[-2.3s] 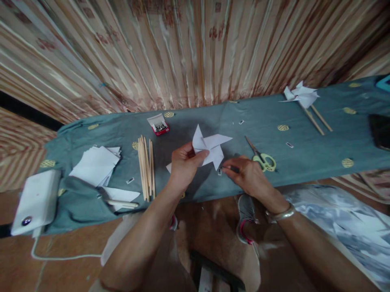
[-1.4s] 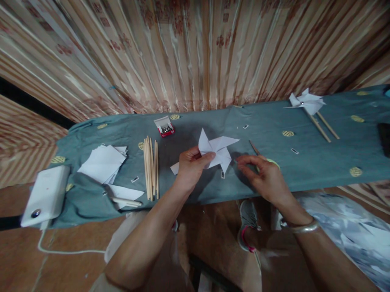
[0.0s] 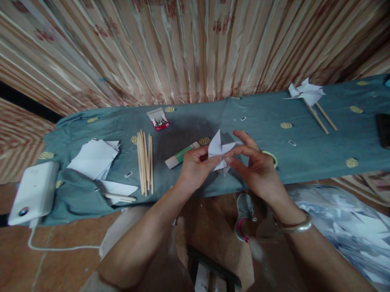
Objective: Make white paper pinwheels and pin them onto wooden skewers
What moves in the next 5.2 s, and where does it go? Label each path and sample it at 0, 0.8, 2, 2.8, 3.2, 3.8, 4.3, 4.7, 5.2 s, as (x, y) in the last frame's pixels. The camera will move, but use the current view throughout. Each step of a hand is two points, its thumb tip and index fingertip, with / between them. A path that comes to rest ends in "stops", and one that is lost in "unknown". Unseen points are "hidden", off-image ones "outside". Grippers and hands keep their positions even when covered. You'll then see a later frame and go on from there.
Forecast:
white paper pinwheel: (222, 152) (224, 155) (225, 160) (222, 158) stops
left hand: (227, 157)/(224, 154) (232, 158)/(226, 156) (232, 162)/(226, 160) (226, 159)/(218, 163) (225, 160)/(218, 163) (226, 159)/(215, 165) (228, 159)/(221, 157) stops
right hand: (227, 158)/(227, 158) (226, 157)/(226, 157) (225, 162)/(229, 138) (221, 158)/(225, 145) stops

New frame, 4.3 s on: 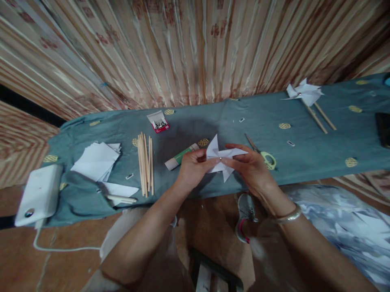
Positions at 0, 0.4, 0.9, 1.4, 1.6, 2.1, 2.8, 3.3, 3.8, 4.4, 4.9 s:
left hand: (225, 161)/(220, 158) (225, 161)/(219, 155) (225, 163)/(219, 157) (227, 162)/(220, 158) (227, 162)/(219, 157) (226, 161)/(218, 156) (225, 161)/(219, 155) (226, 163)/(218, 157) (222, 162)/(214, 157) (161, 145)/(162, 142) (154, 152)/(154, 153)
right hand: (221, 158)/(225, 147) (220, 159)/(223, 148) (221, 161)/(223, 149) (222, 162)/(222, 150) (221, 162)/(223, 150) (219, 161)/(218, 156) (220, 158)/(221, 154) (219, 158)/(219, 152) (213, 162)/(215, 155) (217, 154)/(218, 152) (219, 154)/(222, 150)

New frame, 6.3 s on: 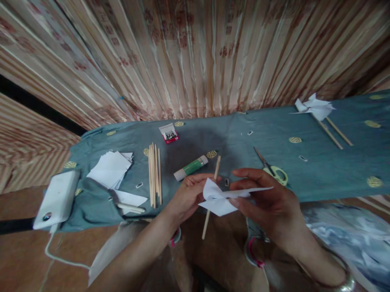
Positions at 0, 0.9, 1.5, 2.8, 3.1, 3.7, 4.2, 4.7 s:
white paper pinwheel: (223, 197) (244, 195) (246, 193) (236, 182) (227, 192) (218, 192) stops
wooden skewer: (211, 199) (229, 201) (229, 201) (220, 219) (219, 235) (219, 234) (223, 235) (224, 235)
left hand: (219, 181)/(221, 183) (244, 200)/(236, 199) (244, 196)/(235, 199) (238, 204)/(230, 201) (232, 215)/(224, 211) (225, 215)/(219, 208) (227, 213)/(220, 208) (228, 211)/(220, 209)
right hand: (230, 199)/(234, 176) (261, 197)/(259, 175) (263, 197)/(263, 173) (237, 183)/(237, 174) (227, 190)/(226, 180) (222, 195)/(219, 185) (221, 193)/(220, 189) (221, 194)/(222, 188)

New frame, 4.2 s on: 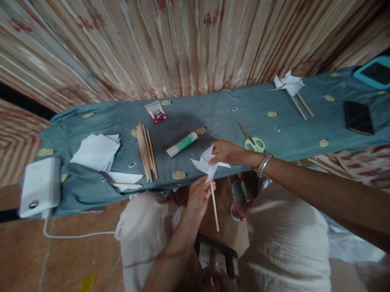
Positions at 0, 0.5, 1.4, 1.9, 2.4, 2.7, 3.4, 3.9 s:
white paper pinwheel: (208, 163) (209, 163) (212, 159) (229, 131) (230, 129) (224, 124) (217, 104) (224, 111)
metal thumbtack: hidden hidden hidden (229, 131) (230, 129) (224, 124) (217, 104) (224, 111)
wooden skewer: (213, 195) (214, 195) (215, 194) (223, 167) (222, 159) (217, 155) (215, 138) (219, 144)
left hand: (215, 178)/(209, 176) (216, 177)/(210, 177) (220, 175)/(214, 174) (235, 151)/(227, 149) (232, 146)/(225, 144) (227, 142)/(221, 140) (219, 131)/(216, 133) (225, 138)/(220, 138)
right hand: (210, 164)/(209, 161) (210, 164)/(210, 160) (209, 158)/(209, 155) (242, 129)/(233, 134) (236, 131)/(231, 128) (235, 129)/(233, 129) (207, 151)/(209, 159) (248, 115)/(245, 120)

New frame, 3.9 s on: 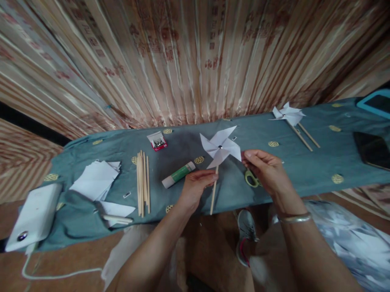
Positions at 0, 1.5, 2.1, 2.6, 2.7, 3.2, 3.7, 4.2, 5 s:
white paper pinwheel: (220, 147) (221, 146) (228, 151) (231, 155) (231, 154) (232, 155) (231, 154) (226, 152) (236, 162)
metal thumbtack: (220, 147) (220, 146) (228, 151) (231, 155) (231, 154) (231, 155) (231, 154) (226, 152) (236, 162)
wooden skewer: (216, 180) (217, 178) (222, 185) (223, 187) (223, 187) (222, 188) (222, 188) (221, 185) (221, 194)
left hand: (221, 176)/(217, 173) (223, 175)/(219, 173) (228, 181)/(224, 179) (230, 183)/(225, 182) (230, 183)/(225, 182) (230, 184)/(226, 182) (229, 183)/(225, 182) (228, 181)/(222, 179) (230, 190)/(225, 188)
right hand: (245, 153)/(244, 156) (225, 164)/(227, 170) (257, 144)/(226, 152) (258, 144)/(223, 148) (255, 146)/(226, 148) (243, 150)/(235, 154) (235, 155)/(232, 153) (231, 160)/(227, 158) (243, 154)/(243, 151)

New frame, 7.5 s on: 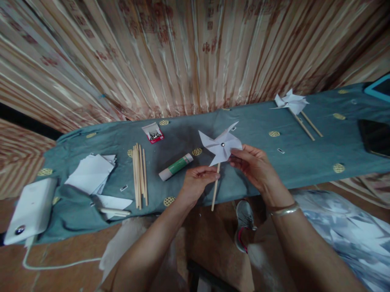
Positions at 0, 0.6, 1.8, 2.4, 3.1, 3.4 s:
right hand: (230, 151)/(232, 151) (225, 154)/(225, 153) (222, 153)/(223, 155) (221, 155)/(220, 158) (230, 149)/(228, 154) (233, 145)/(232, 146)

